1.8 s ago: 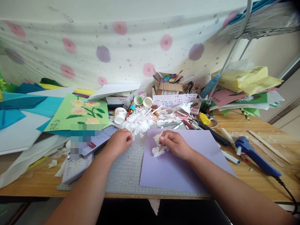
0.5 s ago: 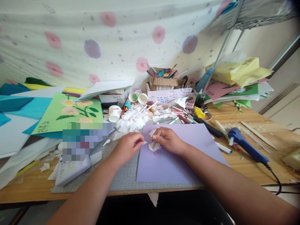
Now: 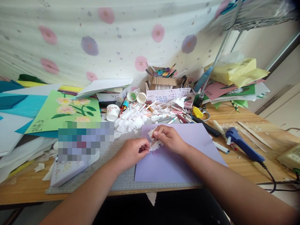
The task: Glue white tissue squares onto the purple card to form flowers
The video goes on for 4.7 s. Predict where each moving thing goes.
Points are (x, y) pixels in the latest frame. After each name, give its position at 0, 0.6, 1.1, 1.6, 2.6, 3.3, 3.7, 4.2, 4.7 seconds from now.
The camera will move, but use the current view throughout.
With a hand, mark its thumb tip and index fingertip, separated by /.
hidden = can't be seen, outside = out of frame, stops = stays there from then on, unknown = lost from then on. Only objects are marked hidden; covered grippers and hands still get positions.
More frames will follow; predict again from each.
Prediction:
thin wooden stick: (155, 139) (154, 138) (154, 137) (154, 138) (154, 137) (158, 137) (162, 132) stops
left hand: (147, 151)/(148, 152) (148, 151)/(150, 151) (149, 152)/(150, 152) (148, 150)/(149, 152) (148, 150)/(150, 150) (143, 146)/(146, 145) (132, 132)/(129, 134) (129, 129)/(127, 131) (122, 126)/(119, 129)
right hand: (153, 132)/(158, 142) (149, 134)/(155, 143) (148, 136)/(154, 145) (148, 137)/(155, 144) (148, 138)/(155, 145) (154, 134)/(158, 142) (161, 125)/(162, 133) (163, 123)/(163, 132) (164, 122)/(164, 131)

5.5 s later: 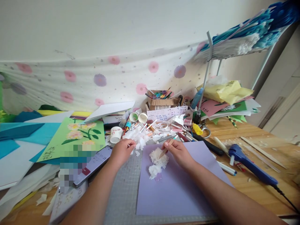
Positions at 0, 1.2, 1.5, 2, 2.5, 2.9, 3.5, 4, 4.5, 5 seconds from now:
thin wooden stick: (165, 151) (168, 163) (167, 195) (164, 199) (175, 183) (173, 176) (172, 178) (169, 190) (172, 187) (164, 192)
white tissue square: (137, 147) (154, 192) (156, 188) (155, 180) (152, 177) (152, 177) hidden hidden hidden hidden
white tissue square: hidden hidden hidden hidden (138, 153) (138, 155) (149, 174) (156, 186) (159, 184) (157, 181)
left hand: (134, 145)/(135, 147) (153, 188)/(155, 185) (153, 182)/(155, 181) (149, 179)/(154, 181) (138, 167)/(140, 168) (134, 161)/(138, 156) (146, 171)/(146, 173) (155, 181)/(157, 184) (154, 179)/(155, 184) (151, 179)/(153, 184)
right hand: (164, 142)/(165, 151) (164, 164)/(164, 169) (163, 198)/(157, 197) (163, 194)/(155, 191) (171, 183)/(166, 183) (171, 174)/(167, 176) (169, 178)/(164, 177) (164, 191)/(156, 191) (170, 187)/(164, 188) (165, 194)/(160, 197)

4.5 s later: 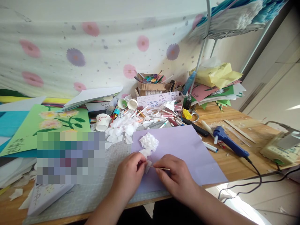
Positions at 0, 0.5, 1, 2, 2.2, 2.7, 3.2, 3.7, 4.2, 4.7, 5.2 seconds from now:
thin wooden stick: (161, 168) (153, 173) (159, 164) (160, 162) (160, 164) (168, 160) (160, 149) (163, 149) (171, 154) (161, 160) (159, 170)
white tissue square: (148, 166) (146, 164) (144, 161) (144, 161) hidden hidden hidden hidden hidden hidden hidden
white tissue square: hidden hidden hidden (139, 148) (146, 157) (146, 160) (146, 160) (150, 158) (153, 161) (152, 163) (149, 163)
left hand: (144, 162)/(145, 167) (140, 163)/(143, 167) (128, 157)/(130, 159) (136, 146)/(138, 148) (145, 153)/(145, 156) (146, 157)/(144, 158) (145, 160)/(145, 156) (146, 155)/(145, 158) (146, 158)/(147, 162) (144, 159)/(147, 162) (140, 164)/(144, 166)
right hand: (159, 168)/(153, 170) (154, 174)/(149, 178) (158, 165)/(151, 165) (159, 163)/(153, 163) (157, 165)/(151, 164) (166, 158)/(162, 165) (146, 158)/(151, 158) (154, 158)/(157, 157) (165, 140)/(163, 153) (158, 161)/(155, 162) (156, 170)/(150, 171)

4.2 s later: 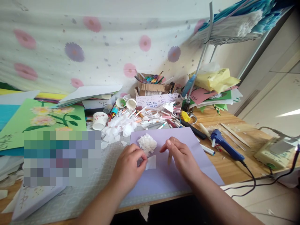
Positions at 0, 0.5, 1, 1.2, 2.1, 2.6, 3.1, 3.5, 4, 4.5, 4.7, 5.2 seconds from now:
thin wooden stick: (170, 156) (159, 162) (157, 172) (162, 161) (159, 166) (159, 166) (159, 166) (159, 165) (159, 166) (159, 165) (159, 165) (160, 163)
white tissue square: (151, 162) (149, 165) (147, 165) (145, 166) stops
left hand: (143, 160)/(145, 164) (141, 161)/(144, 164) (137, 165)/(141, 168) (137, 165)/(141, 168) (122, 140)/(127, 134) (126, 134)/(129, 132) (127, 133)/(127, 135) (126, 135)/(129, 131) (125, 134)/(129, 126) (125, 131)/(125, 131) (120, 128)/(121, 131) (121, 127)/(122, 128)
right hand: (164, 142)/(162, 155) (155, 163)/(152, 164) (154, 172)/(147, 174) (158, 162)/(151, 163) (156, 167)/(152, 171) (156, 166)/(152, 170) (157, 166)/(152, 169) (157, 166)/(152, 169) (157, 165)/(152, 169) (157, 166)/(152, 169) (157, 166)/(152, 168) (159, 163)/(154, 166)

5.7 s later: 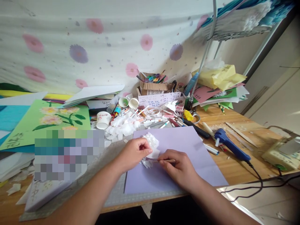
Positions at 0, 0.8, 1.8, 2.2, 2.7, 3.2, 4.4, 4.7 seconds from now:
thin wooden stick: (165, 161) (164, 156) (163, 158) (166, 153) (165, 155) (170, 150) (162, 152) (162, 151)
white tissue square: (154, 154) (154, 157) (151, 160) (151, 160) (151, 160) hidden hidden hidden
white tissue square: hidden hidden hidden (124, 131) (126, 132) (152, 156) stops
left hand: (152, 151)/(148, 153) (149, 154)/(149, 157) (123, 132)/(125, 131) (124, 134)/(124, 129) (129, 131)/(130, 133) (150, 153)/(151, 156) (147, 153)/(149, 156) (148, 152)/(149, 154)
right hand: (163, 161)/(160, 163) (159, 157)/(156, 159) (159, 157)/(157, 161) (165, 151)/(163, 155) (162, 155)/(159, 157) (168, 149)/(166, 153) (157, 153)/(156, 156) (158, 151)/(157, 155)

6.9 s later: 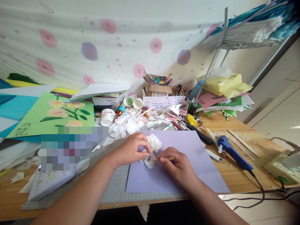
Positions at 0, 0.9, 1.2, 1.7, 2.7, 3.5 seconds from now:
thin wooden stick: (165, 159) (162, 157) (165, 155) (167, 153) (166, 155) (168, 132)
left hand: (147, 153)/(150, 154) (141, 156)/(144, 160) (146, 155)/(148, 158) (150, 156)/(152, 157) (148, 152)/(150, 155) (121, 133)/(126, 130)
right hand: (160, 157)/(158, 162) (160, 157)/(156, 158) (162, 154)/(159, 157) (164, 152)/(161, 156) (160, 155)/(157, 156) (168, 130)/(168, 137)

